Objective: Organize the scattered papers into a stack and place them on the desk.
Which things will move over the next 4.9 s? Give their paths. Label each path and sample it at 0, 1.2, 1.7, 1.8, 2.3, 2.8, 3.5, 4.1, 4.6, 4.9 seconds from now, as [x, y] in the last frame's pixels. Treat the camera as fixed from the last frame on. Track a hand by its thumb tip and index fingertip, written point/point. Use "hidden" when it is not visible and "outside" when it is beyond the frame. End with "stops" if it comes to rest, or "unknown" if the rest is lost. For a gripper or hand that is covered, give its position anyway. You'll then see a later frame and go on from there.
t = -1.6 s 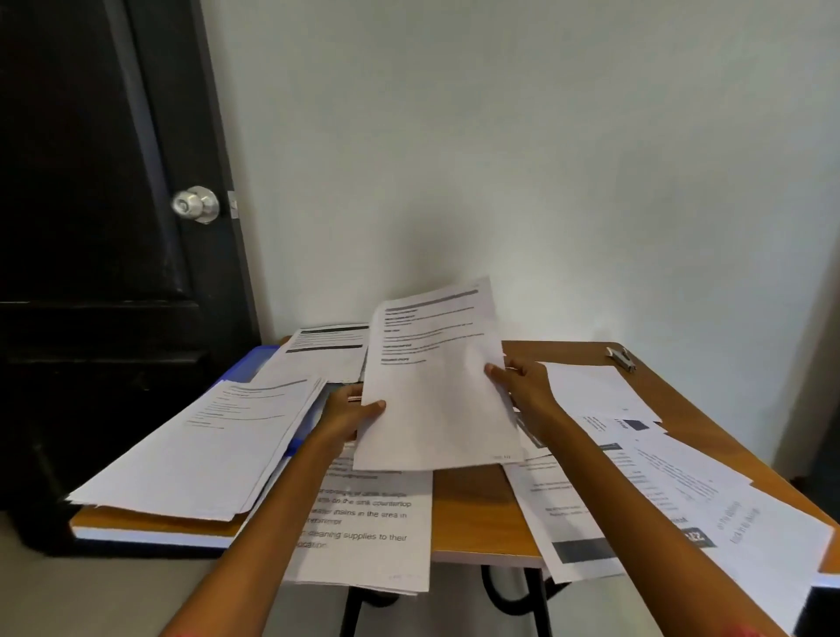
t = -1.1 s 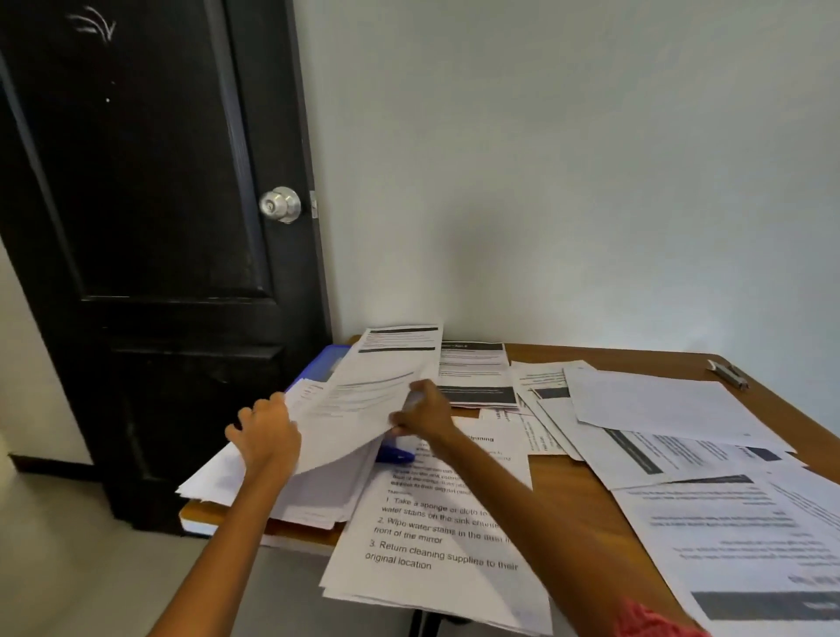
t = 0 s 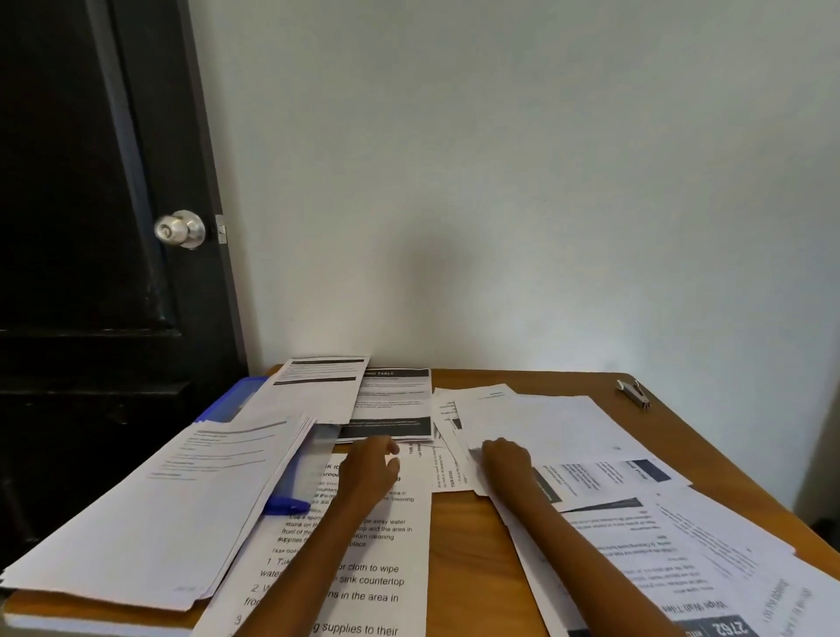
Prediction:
white sheet with thin ruled headings: [551, 431] [512, 463] [494, 462] [493, 461] [490, 435] [338, 439] [176, 507] [171, 501] stops
dark-banded sheet numbered 2657: [604, 477] [604, 477] [604, 477] [604, 477] [604, 477] [604, 477] [604, 477] [575, 478] [570, 470] [498, 442]
left hand: [397, 451]/[395, 442] [431, 436]/[433, 430] [448, 451]/[440, 454] [458, 470]/[451, 466] [426, 435]/[422, 411] [264, 422]/[257, 395] [201, 515]/[196, 496] [393, 463]/[397, 456] [420, 479]/[423, 472] [379, 441]/[403, 451]
right hand: [477, 448]/[482, 446] [587, 447]/[594, 426] [520, 502]/[518, 486] [523, 508]/[518, 495] [571, 436]/[578, 419] [408, 438]/[410, 426] [277, 475]/[288, 482] [477, 480]/[494, 478] [496, 471]/[497, 475] [484, 459]/[474, 450]

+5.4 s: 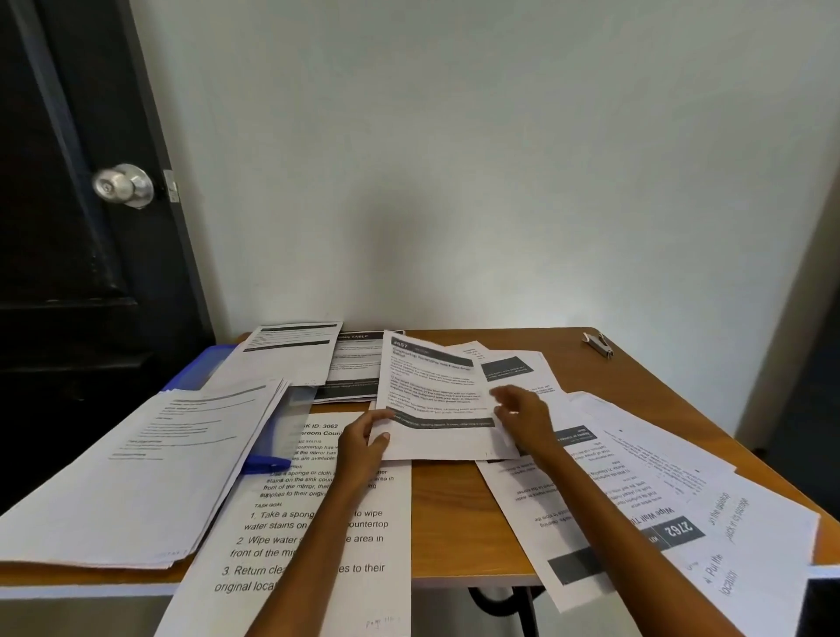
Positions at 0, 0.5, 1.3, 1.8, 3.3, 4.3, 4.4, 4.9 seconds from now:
dark-banded sheet numbered 2657: [440, 397] [438, 381] [472, 388] [475, 376] [277, 342] [285, 351] stops
dark-banded sheet numbered 2762: [584, 496] [584, 496] [584, 496] [584, 496] [584, 496] [588, 487] [595, 480] [508, 367]
left hand: [385, 434]/[393, 412] [377, 428]/[383, 406] [386, 429]/[388, 417] [388, 433]/[388, 419] [274, 374]/[269, 376] [402, 410]/[398, 412] [407, 419]/[402, 415] [412, 408]/[406, 406]
right hand: [495, 405]/[492, 390] [502, 406]/[499, 402] [532, 406]/[532, 399] [536, 402]/[538, 395] [317, 349]/[322, 351] [445, 434]/[466, 415] [448, 433]/[465, 423] [487, 344]/[485, 343]

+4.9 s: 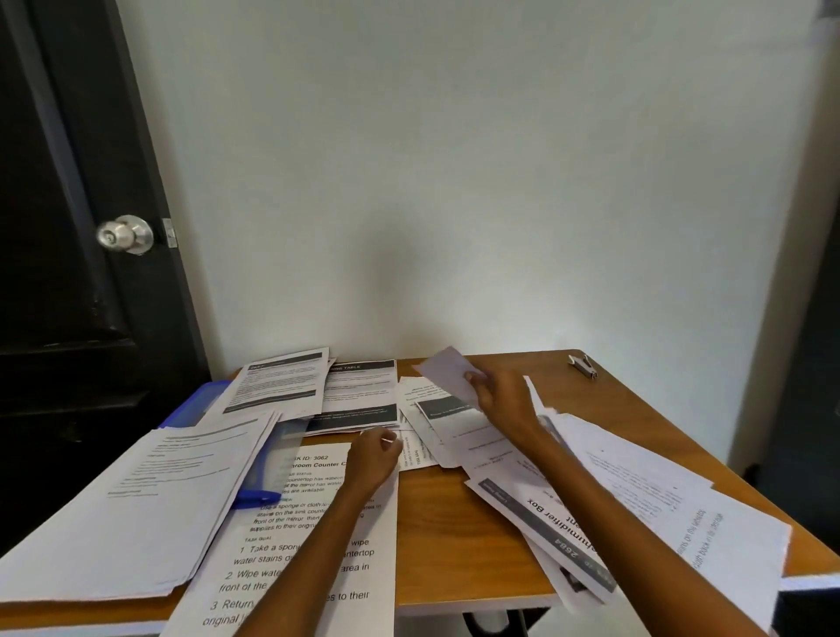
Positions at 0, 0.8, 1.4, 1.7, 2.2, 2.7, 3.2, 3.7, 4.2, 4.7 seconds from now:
dark-banded sheet numbered 2762: [479, 394] [447, 428] [450, 436] [448, 428] [443, 410] [446, 414] [454, 413] [447, 405] [426, 357] [334, 373]
left hand: [399, 436]/[394, 435] [394, 455]/[391, 436] [396, 457]/[396, 439] [394, 459]/[391, 436] [389, 456]/[384, 430] [393, 453]/[384, 428] [401, 456]/[389, 429] [396, 453]/[383, 428] [303, 416]/[276, 383] [262, 430]/[247, 412]
right hand: [466, 372]/[465, 371] [529, 437]/[521, 419] [520, 437]/[518, 430] [518, 436]/[517, 429] [515, 431]/[522, 420] [511, 427]/[519, 415] [520, 430]/[526, 416] [501, 442]/[506, 416] [478, 381]/[481, 359] [380, 374]/[376, 356]

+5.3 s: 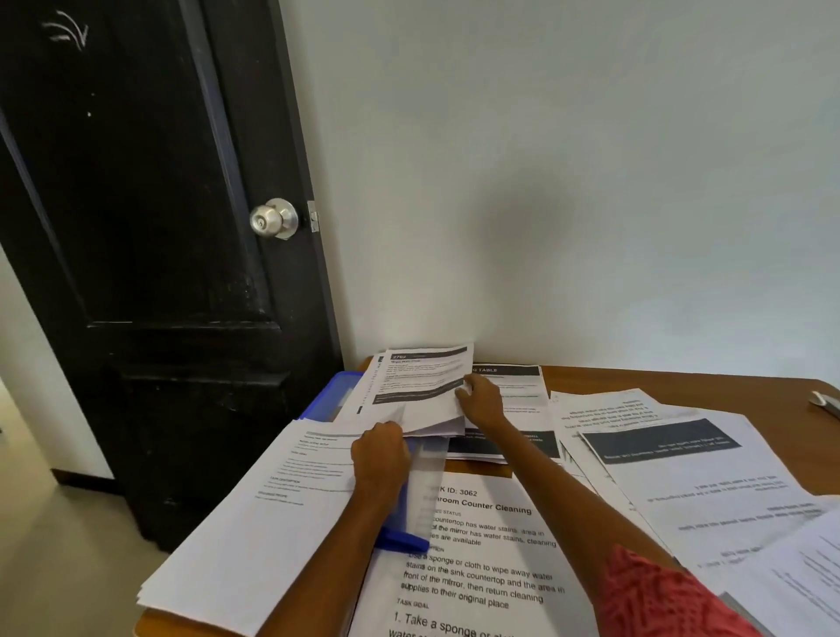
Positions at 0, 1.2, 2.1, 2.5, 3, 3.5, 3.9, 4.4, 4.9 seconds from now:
Dehumidifier Box Replacement sheet: [794, 578] [815, 592] [650, 452] [628, 382] [613, 401] [570, 437] [566, 448] [610, 429] [617, 441]
left hand: [401, 426]/[390, 425] [792, 629]/[691, 550] [770, 385]/[736, 379] [653, 416]/[569, 378] [608, 438]/[580, 412] [572, 474]/[550, 453] [559, 486]/[539, 463] [557, 499]/[550, 486] [556, 498]/[551, 491]
right hand: [459, 388]/[462, 379] outside [838, 450]/[831, 427] outside [799, 436]/[818, 459] [750, 513]/[736, 504] [738, 521]/[727, 508] [784, 517]/[782, 494] [781, 522]/[782, 497]

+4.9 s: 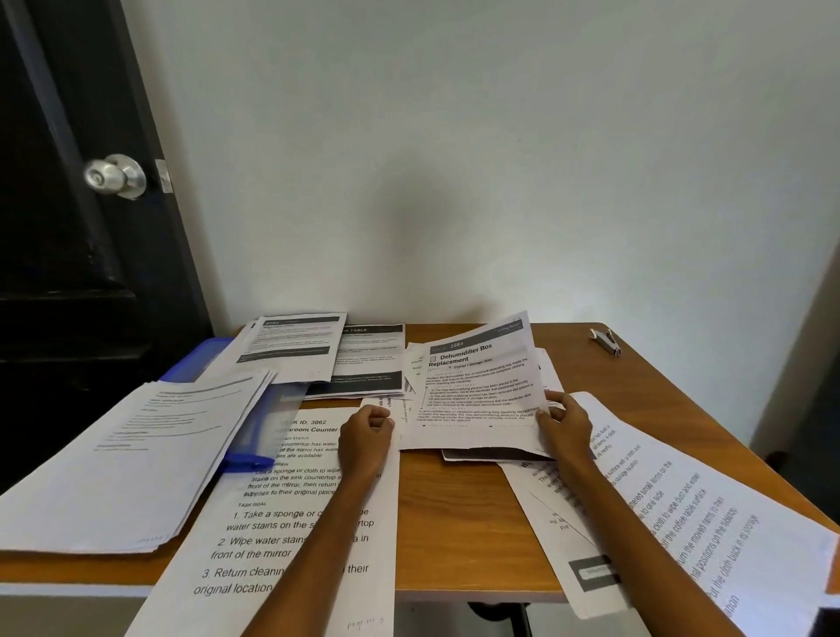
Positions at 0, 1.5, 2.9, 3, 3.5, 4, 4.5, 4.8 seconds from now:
Dehumidifier Box Replacement sheet: [479, 390] [409, 348] [378, 333] [400, 326] [439, 344] stops
left hand: [388, 415]/[385, 412] [295, 368]/[297, 358] [297, 377]/[297, 389] [299, 377]/[298, 386] [297, 399]/[304, 402] stops
right hand: [539, 410]/[543, 394] [476, 362]/[482, 349] [442, 345]/[444, 337] [462, 350]/[466, 341] [493, 371]/[498, 365] stops

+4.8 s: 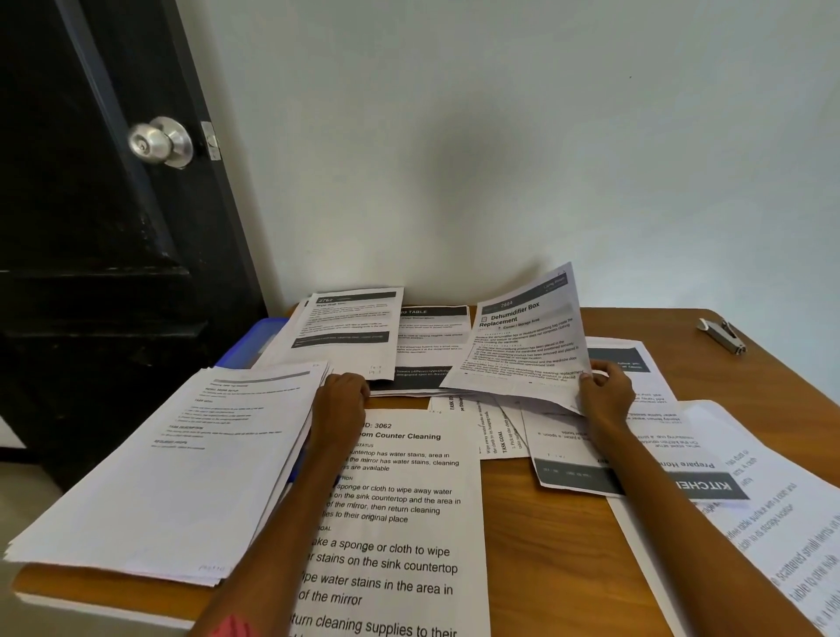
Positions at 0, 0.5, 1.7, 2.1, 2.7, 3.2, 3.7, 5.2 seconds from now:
Dehumidifier Box Replacement sheet: [528, 343] [515, 327] [220, 446] [197, 446] stops
dark-banded sheet headed KITCHEN: [606, 424] [606, 424] [606, 424] [611, 425] [519, 365] [565, 448] [576, 476] [456, 346]
left hand: [355, 390]/[365, 396] [360, 380]/[371, 380] [268, 459]/[252, 444] [328, 428]/[326, 406] [370, 408]/[382, 407] [433, 358]/[439, 363] [501, 423]/[502, 413] [401, 361]/[409, 361]
right hand: [585, 371]/[591, 363] [577, 367]/[581, 359] [431, 422]/[430, 398] [516, 471]/[539, 445] [623, 358]/[596, 350] [657, 388]/[721, 392] [667, 361]/[647, 355] [509, 352]/[509, 334]

